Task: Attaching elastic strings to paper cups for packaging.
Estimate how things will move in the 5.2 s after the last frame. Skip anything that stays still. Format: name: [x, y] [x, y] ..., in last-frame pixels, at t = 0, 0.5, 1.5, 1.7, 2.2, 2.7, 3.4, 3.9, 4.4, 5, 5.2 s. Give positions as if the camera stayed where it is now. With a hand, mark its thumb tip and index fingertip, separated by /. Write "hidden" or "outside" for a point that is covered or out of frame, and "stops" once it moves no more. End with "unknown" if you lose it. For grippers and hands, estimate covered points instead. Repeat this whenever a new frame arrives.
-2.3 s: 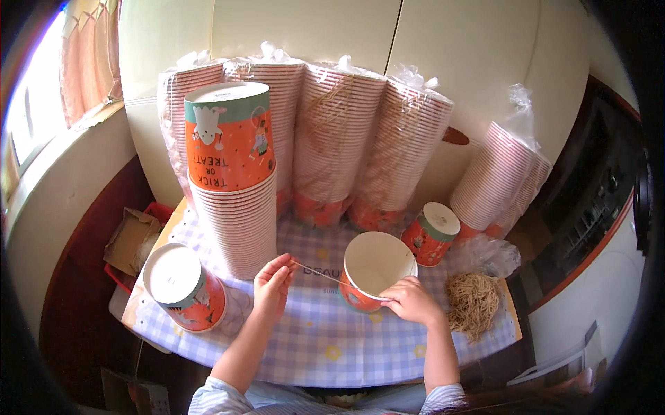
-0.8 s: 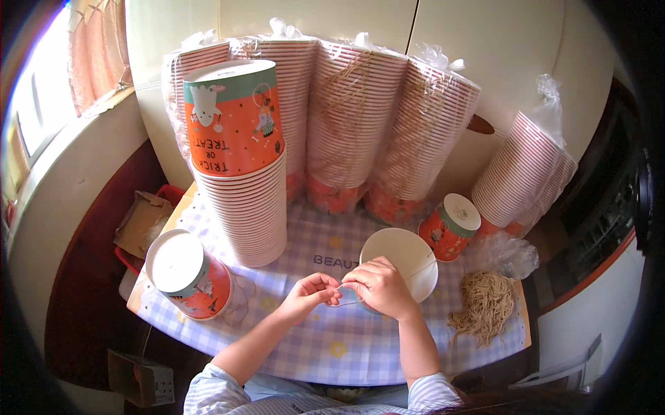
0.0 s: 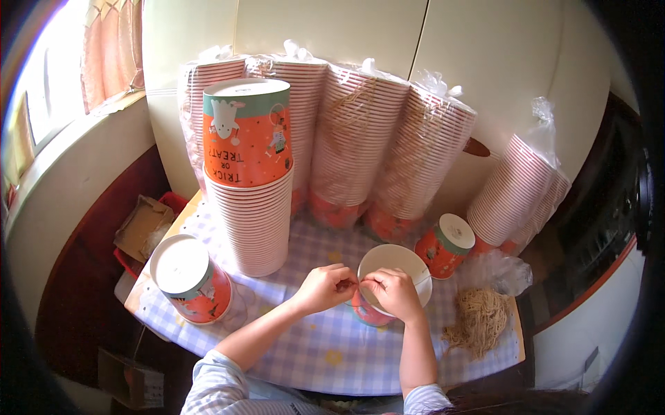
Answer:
beige elastic string: [376, 304] [374, 304] [373, 306] [374, 304] [381, 302] [382, 290] [374, 276] [365, 283] [363, 289] stops
left hand: [354, 289]/[353, 283] [353, 291]/[348, 286] [357, 292]/[354, 289] [358, 295]/[356, 295] [354, 293]/[352, 280] [369, 312]/[372, 302] [360, 282]/[357, 281] [356, 277]/[355, 276] stops
right hand: [365, 284]/[368, 279] [370, 287]/[368, 282] [369, 288]/[368, 287] [374, 282]/[375, 283] [381, 285]/[382, 285] [385, 271]/[383, 272] [381, 277]/[385, 273] [359, 292]/[359, 283] [370, 296]/[370, 291] [362, 309]/[358, 299] [363, 303]/[363, 301]

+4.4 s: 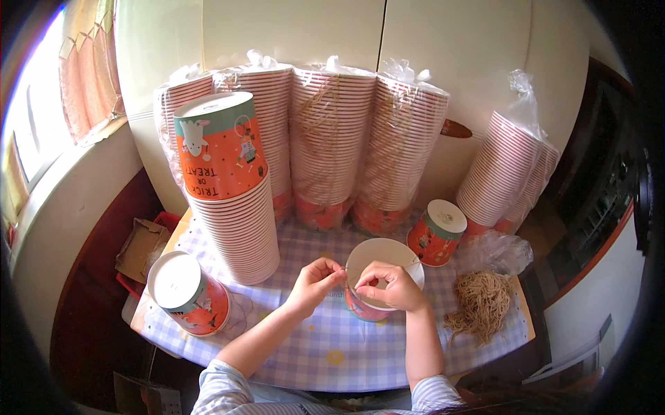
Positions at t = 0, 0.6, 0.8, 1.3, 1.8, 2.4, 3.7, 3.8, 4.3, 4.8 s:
left hand: [342, 271]/[341, 272] [342, 272]/[342, 272] [342, 272]/[342, 273] [349, 280]/[352, 279] [352, 286]/[355, 284] [343, 273]/[345, 276] [343, 283]/[344, 274] [343, 280]/[343, 275] [351, 281]/[351, 281] [350, 280]/[348, 277]
right hand: [359, 292]/[359, 287] [356, 306]/[351, 296] [356, 300]/[355, 298] [358, 279]/[361, 273] [352, 280]/[355, 273] [352, 284]/[353, 278] [357, 280]/[360, 278] [357, 280]/[360, 279] [357, 278]/[357, 276] [357, 287]/[358, 275]

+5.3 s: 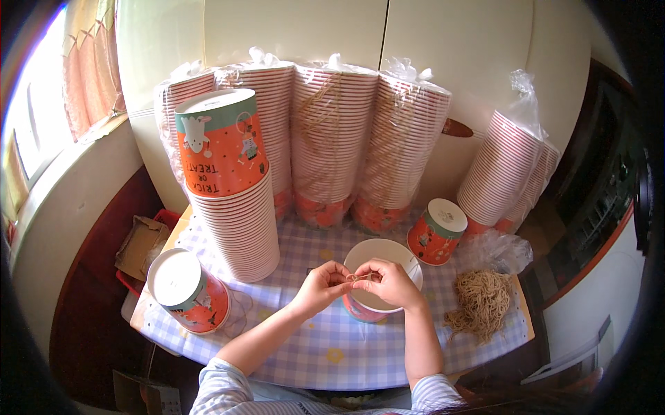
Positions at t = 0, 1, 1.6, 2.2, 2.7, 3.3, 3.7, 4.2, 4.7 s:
left hand: [353, 283]/[349, 277] [354, 281]/[353, 280] [351, 280]/[352, 282] [352, 283]/[350, 273] [346, 279]/[343, 273] [330, 266]/[330, 262] [324, 263]/[324, 258] [345, 279]/[342, 273] [345, 279]/[345, 275]
right hand: [354, 284]/[357, 275] [355, 280]/[356, 277] [359, 273]/[359, 272] [361, 272]/[360, 273] [362, 272]/[363, 271] [357, 275]/[358, 274] [360, 269]/[362, 268] stops

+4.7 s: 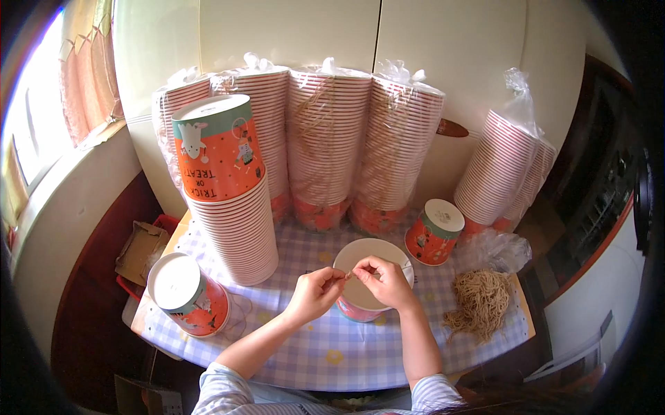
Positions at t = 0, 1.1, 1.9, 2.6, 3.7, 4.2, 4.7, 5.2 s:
right hand: [357, 270]/[357, 270] [351, 277]/[349, 273] [344, 283]/[343, 272] [347, 283]/[350, 278] [354, 282]/[356, 277] [357, 280]/[358, 278] stops

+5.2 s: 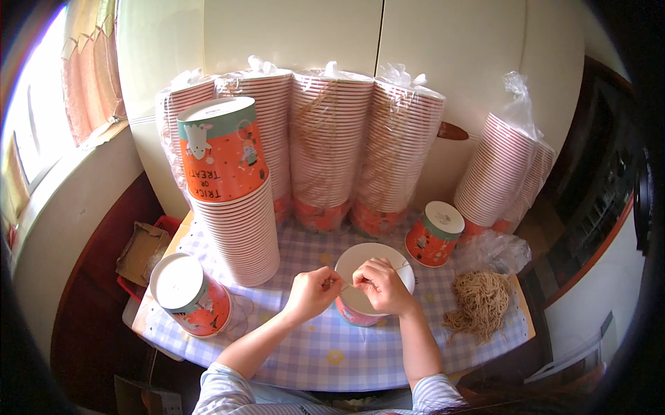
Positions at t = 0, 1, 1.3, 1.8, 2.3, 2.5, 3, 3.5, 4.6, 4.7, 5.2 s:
orange and green Halloween paper cup: [373, 283] [371, 284] [373, 284] [376, 283] [373, 280] [365, 267] [341, 263] stops
beige elastic string: [350, 285] [366, 272] [376, 267] [351, 302] [364, 310] [346, 301] stops
left hand: [341, 282]/[337, 281] [345, 287]/[341, 283] [343, 284]/[338, 280] [336, 304]/[329, 300] [330, 313]/[326, 311] [328, 309]/[324, 308] [329, 309]/[329, 304] [333, 311]/[335, 309] [321, 298]/[324, 300] stops
right hand: [358, 283]/[362, 283] [377, 262]/[385, 257] [391, 259]/[397, 255] [355, 315]/[351, 296] [351, 328]/[352, 330] [353, 318]/[353, 319] [348, 319]/[344, 319] [350, 321]/[343, 321] [337, 311]/[341, 310] stops

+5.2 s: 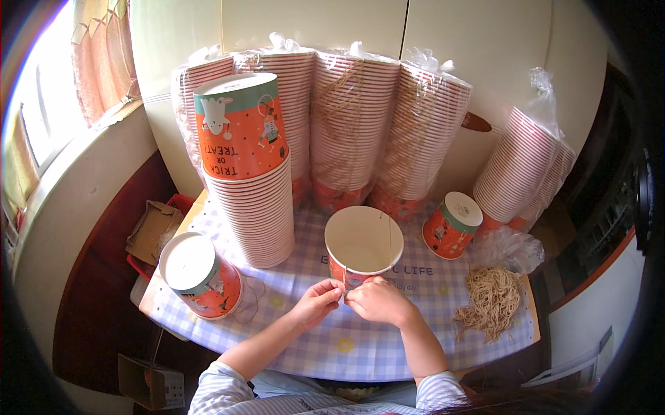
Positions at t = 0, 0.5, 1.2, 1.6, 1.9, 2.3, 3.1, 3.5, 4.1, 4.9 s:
orange and green Halloween paper cup: [363, 249] [363, 250] [361, 248] [362, 249] [363, 249] [368, 249] [363, 258] [340, 335] [212, 291] [189, 251]
beige elastic string: [359, 285] [357, 285] [359, 283] [376, 275] [378, 275] [381, 277] [367, 273] [327, 309] [202, 236] hidden
left hand: [338, 288]/[341, 289] [342, 288]/[340, 289] [338, 283]/[336, 284] [335, 265]/[330, 266] [335, 264]/[330, 265] [337, 262]/[331, 262] [315, 262]/[310, 252] [280, 300]/[296, 294] [156, 275]/[170, 270] [195, 288]/[170, 256]
right hand: [349, 302]/[354, 302] [349, 301]/[354, 302] [353, 300]/[350, 304] [352, 304]/[349, 307] [353, 306]/[350, 309] [351, 305]/[351, 307] [380, 276]/[379, 272] [378, 295]/[375, 289] [265, 324]/[259, 268] [221, 244]/[221, 223]

